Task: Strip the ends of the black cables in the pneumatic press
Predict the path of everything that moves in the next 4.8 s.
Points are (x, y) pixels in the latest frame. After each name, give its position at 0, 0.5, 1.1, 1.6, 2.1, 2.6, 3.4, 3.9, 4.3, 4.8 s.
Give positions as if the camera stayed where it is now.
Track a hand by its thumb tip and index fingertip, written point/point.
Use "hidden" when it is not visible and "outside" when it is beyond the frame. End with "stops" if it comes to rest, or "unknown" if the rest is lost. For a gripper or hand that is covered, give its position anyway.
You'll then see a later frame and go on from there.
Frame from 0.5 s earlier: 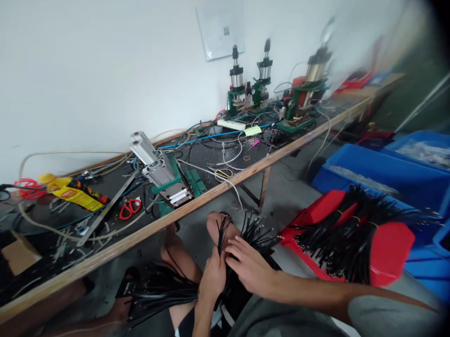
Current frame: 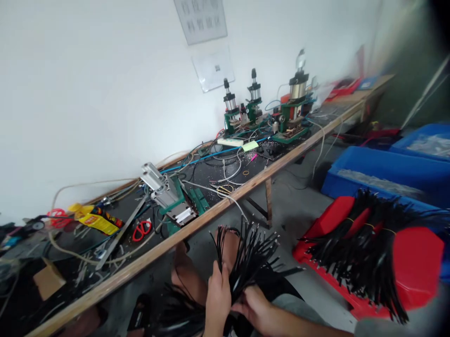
bundle of black cables: (232, 286) (233, 290) (208, 288) (206, 282) (202, 277) (200, 274) (199, 274) (202, 279) (201, 278) (204, 285)
left hand: (224, 262)/(220, 259) (227, 266)/(225, 261) (198, 270)/(213, 276) (199, 265)/(214, 277) (197, 259)/(205, 269) (194, 254)/(202, 263) (193, 254)/(201, 264) (195, 259)/(206, 269) (192, 263)/(203, 270) (194, 261)/(206, 268)
right hand: (209, 289)/(204, 286) (196, 223)/(200, 243) (182, 252)/(188, 254) (188, 228)/(195, 240) (184, 221)/(188, 232) (182, 219)/(187, 231) (183, 219)/(187, 231) (184, 222)/(188, 235) (189, 229)/(194, 245) (177, 250)/(189, 250)

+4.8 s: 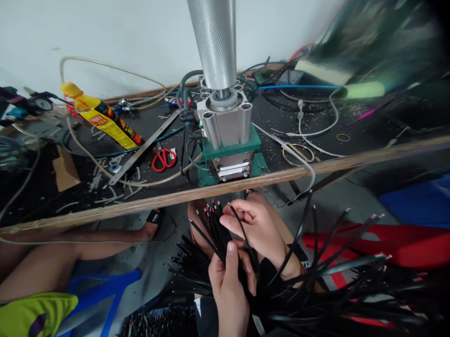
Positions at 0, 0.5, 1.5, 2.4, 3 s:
bundle of black cables: (250, 295) (252, 297) (254, 271) (250, 275) (254, 275)
left hand: (231, 241)/(241, 249) (238, 248)/(237, 247) (282, 257)/(289, 265) (278, 259)/(287, 265) (284, 268)/(285, 276)
right hand: (213, 221)/(228, 222) (230, 196)/(235, 213) (226, 174)/(232, 195) (226, 174)/(238, 192) (229, 180)/(233, 201)

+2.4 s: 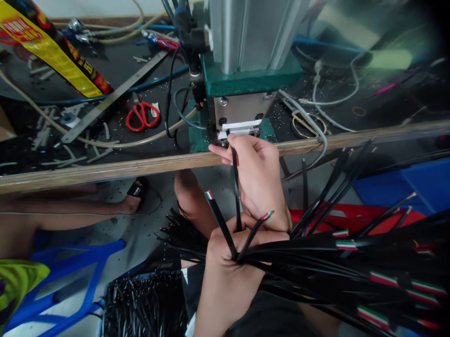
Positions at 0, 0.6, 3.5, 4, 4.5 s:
bundle of black cables: (253, 255) (257, 255) (252, 261) (252, 263) (253, 266)
left hand: (287, 237)/(298, 243) (296, 247)/(288, 253) (236, 210)/(245, 216) (234, 210)/(244, 215) (232, 210)/(243, 215)
right hand: (226, 136)/(240, 160) (231, 142)/(233, 170) unknown

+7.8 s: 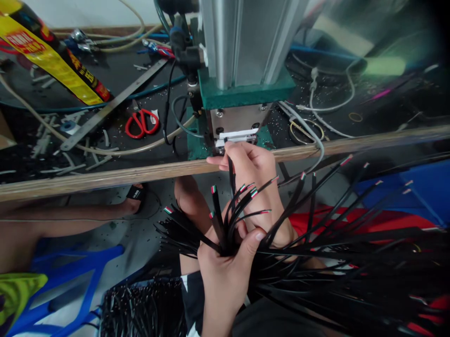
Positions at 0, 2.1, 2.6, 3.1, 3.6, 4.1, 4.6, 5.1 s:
bundle of black cables: (250, 262) (247, 274) (254, 274) (251, 259) (251, 259) (251, 259) (250, 261) (251, 275)
left hand: (257, 225)/(250, 231) (239, 230)/(239, 247) (259, 228)/(255, 231) (251, 219)/(251, 224) (254, 219)/(253, 215) (254, 218)/(253, 210) (253, 220)/(246, 219) (234, 228)/(237, 232)
right hand: (221, 138)/(228, 167) (228, 215)/(227, 222) (228, 154)/(234, 187) (217, 138)/(232, 170) (221, 143)/(240, 170) (224, 141)/(240, 169) (227, 145)/(230, 176) (263, 190)/(257, 219)

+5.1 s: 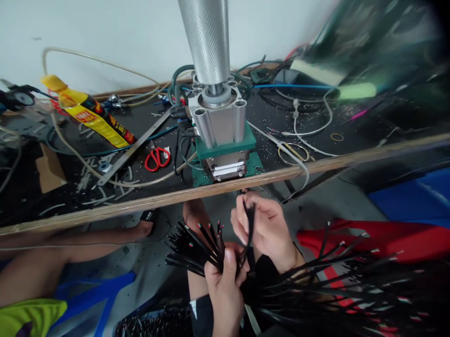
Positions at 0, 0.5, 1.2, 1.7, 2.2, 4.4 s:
bundle of black cables: (246, 286) (246, 285) (248, 280) (243, 273) (245, 274) (244, 278)
left hand: (232, 245)/(239, 250) (239, 244)/(238, 265) (252, 241)/(253, 261) (246, 234)/(253, 247) (247, 234)/(254, 246) unknown
right hand: (247, 212)/(249, 236) (215, 239)/(224, 246) (220, 181)/(228, 209) (217, 172)/(225, 194) (218, 170)/(227, 191) (224, 193)/(228, 218)

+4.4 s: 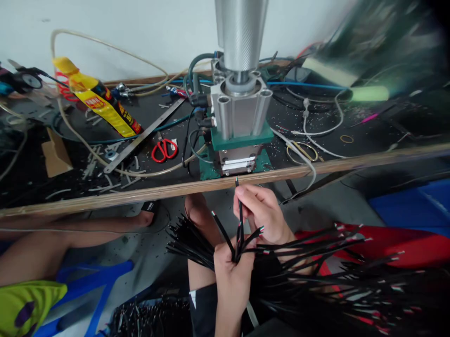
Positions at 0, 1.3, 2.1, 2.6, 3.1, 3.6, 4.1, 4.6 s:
bundle of black cables: (252, 270) (247, 262) (247, 268) (250, 266) (250, 274) (252, 268) (249, 267) (248, 265)
right hand: (233, 186)/(235, 212) (223, 164)/(229, 188) (223, 165)/(229, 192) unknown

